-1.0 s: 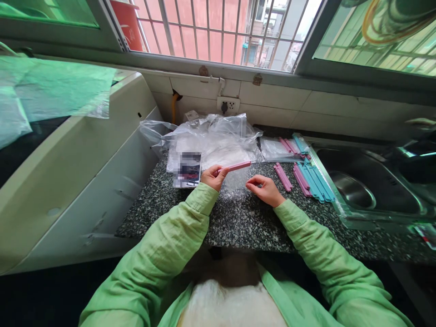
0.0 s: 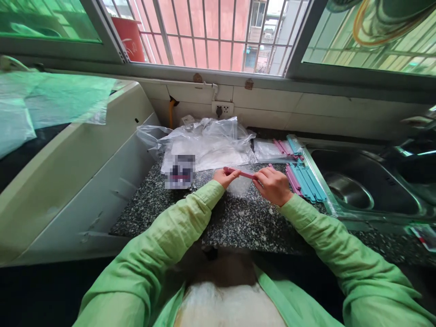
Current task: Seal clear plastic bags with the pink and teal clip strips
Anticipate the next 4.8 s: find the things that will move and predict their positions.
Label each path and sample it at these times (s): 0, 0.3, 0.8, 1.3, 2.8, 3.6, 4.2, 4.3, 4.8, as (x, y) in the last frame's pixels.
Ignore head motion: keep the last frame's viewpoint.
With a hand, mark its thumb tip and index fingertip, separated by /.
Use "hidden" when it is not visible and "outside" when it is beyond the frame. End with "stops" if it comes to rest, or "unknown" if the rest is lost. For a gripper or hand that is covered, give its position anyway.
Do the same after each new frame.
folded clear bag with pink clip strip: (241, 177) (259, 165) (279, 149) (282, 148) (274, 149) stops
clear plastic bag: (210, 145) (210, 145) (210, 145) (210, 145) (199, 144) (215, 133) (259, 161) (259, 170) (241, 197)
left hand: (242, 170)/(237, 177) (261, 162)/(255, 167) (274, 145)/(272, 148) (277, 147)/(276, 150) (176, 136)/(177, 137) (178, 117)/(180, 113) (223, 154)/(223, 155) (221, 163)/(221, 164) (209, 217)/(208, 217)
right hand: (254, 179)/(255, 178) (271, 169)/(273, 169) (288, 155)/(290, 154) (288, 150)/(291, 150) (202, 119)/(208, 117) (235, 104)/(237, 109) (303, 142)/(306, 146) (306, 166)/(311, 171) (282, 241)/(283, 244)

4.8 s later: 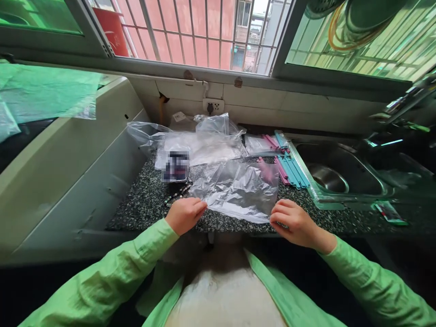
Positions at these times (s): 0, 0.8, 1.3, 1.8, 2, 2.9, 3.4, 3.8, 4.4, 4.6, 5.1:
clear plastic bag: (234, 189) (236, 197) (238, 199) (238, 200) (239, 201) (234, 201) (237, 199) (237, 198) (238, 196) (237, 196) (235, 198)
left hand: (205, 206)/(204, 207) (195, 218)/(195, 215) (194, 204)/(196, 195) (202, 196)/(202, 198) (201, 197)/(202, 198) (184, 207)/(185, 208) (193, 203)/(187, 196) (189, 194)/(190, 195) (198, 194)/(190, 181) (196, 185)/(193, 179) (188, 187)/(184, 182)
right hand: (272, 221)/(273, 224) (279, 230)/(281, 235) (233, 166)/(232, 167) (216, 161)/(210, 162) (213, 162)/(200, 168) (212, 160)/(212, 162) (217, 156)/(216, 158) (221, 156)/(221, 157) stops

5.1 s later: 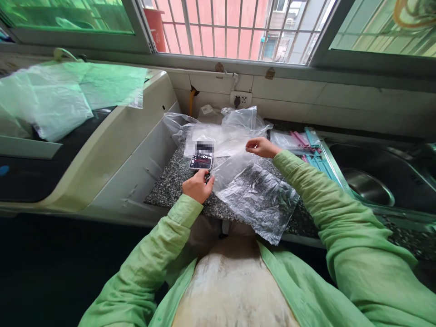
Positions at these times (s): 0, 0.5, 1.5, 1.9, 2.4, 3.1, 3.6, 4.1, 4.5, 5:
clear plastic bag: (255, 193) (254, 194) (252, 190) (247, 184) (244, 181) (248, 189) (250, 191) (251, 198) stops
left hand: (213, 176)/(208, 171) (216, 172)/(218, 170) (215, 171)/(212, 167) (211, 161)/(210, 162) (220, 171)/(219, 171) (233, 209)/(234, 211) (236, 217)/(236, 216) (240, 185)/(240, 181) (231, 187)/(230, 183) (229, 180)/(227, 178)
right hand: (247, 150)/(247, 151) (245, 151)/(245, 152) (249, 145)/(248, 146) (255, 143)/(253, 144) (267, 152)/(266, 153) (282, 191)/(280, 193) (284, 203)/(283, 202) (253, 176)/(251, 176) (266, 177)/(266, 178) (264, 168)/(262, 167)

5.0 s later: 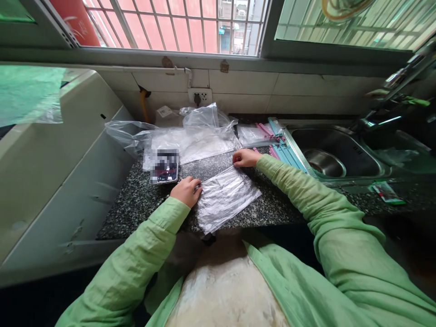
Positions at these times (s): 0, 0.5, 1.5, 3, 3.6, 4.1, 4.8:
clear plastic bag: (227, 197) (227, 193) (206, 189) (225, 199) (224, 192) (226, 193) (226, 186)
left hand: (201, 186)/(200, 184) (203, 188)/(200, 183) (196, 179)/(193, 182) (205, 226)/(208, 228) (204, 210)/(205, 214) (208, 206)/(209, 212) (202, 188)/(196, 173)
right hand: (236, 165)/(234, 164) (236, 160)/(235, 161) (224, 173)/(226, 171) (253, 217)/(254, 223) (250, 200)/(250, 201) unknown

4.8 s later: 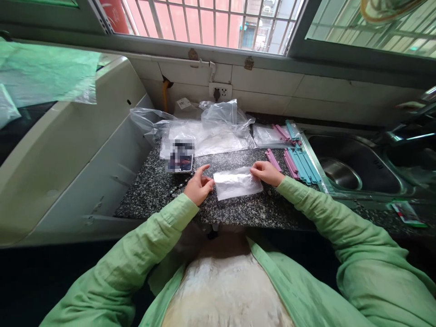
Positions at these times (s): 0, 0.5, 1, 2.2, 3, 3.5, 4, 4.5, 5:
left hand: (214, 182)/(209, 167) (220, 193)/(224, 188) (222, 195)/(223, 193) (222, 196)/(223, 191) (224, 196)/(220, 192) (220, 196)/(217, 198) (220, 193)/(217, 195) (215, 188)/(212, 190) (218, 188)/(218, 181)
right hand: (249, 170)/(253, 174) (250, 168)/(252, 172) (251, 169)/(253, 172) (259, 192)/(260, 192) (259, 191)/(261, 192) (260, 191)/(262, 192) (248, 197)/(248, 186) (246, 188)/(247, 189) (245, 184)/(247, 185)

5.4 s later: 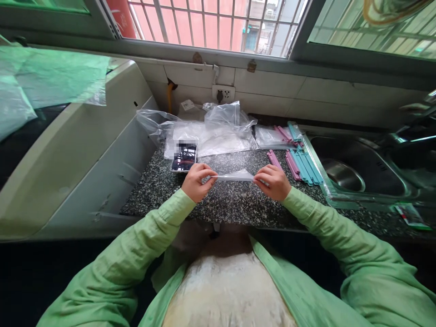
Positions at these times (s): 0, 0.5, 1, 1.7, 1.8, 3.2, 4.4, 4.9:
clear plastic bag: (236, 176) (226, 173) (223, 180) (233, 184) (233, 186) (231, 190) (232, 192) (233, 194)
left hand: (217, 176)/(217, 177) (212, 154)/(208, 159) (218, 162)/(212, 166) (223, 166)/(220, 169) (223, 167)/(220, 171) (223, 167)/(223, 171) stops
right hand: (254, 181)/(255, 181) (259, 164)/(261, 168) (244, 171)/(243, 170) (249, 176)/(249, 179) (248, 177)/(248, 180) (241, 182)/(242, 184) (235, 179)/(237, 180) (234, 177)/(236, 180)

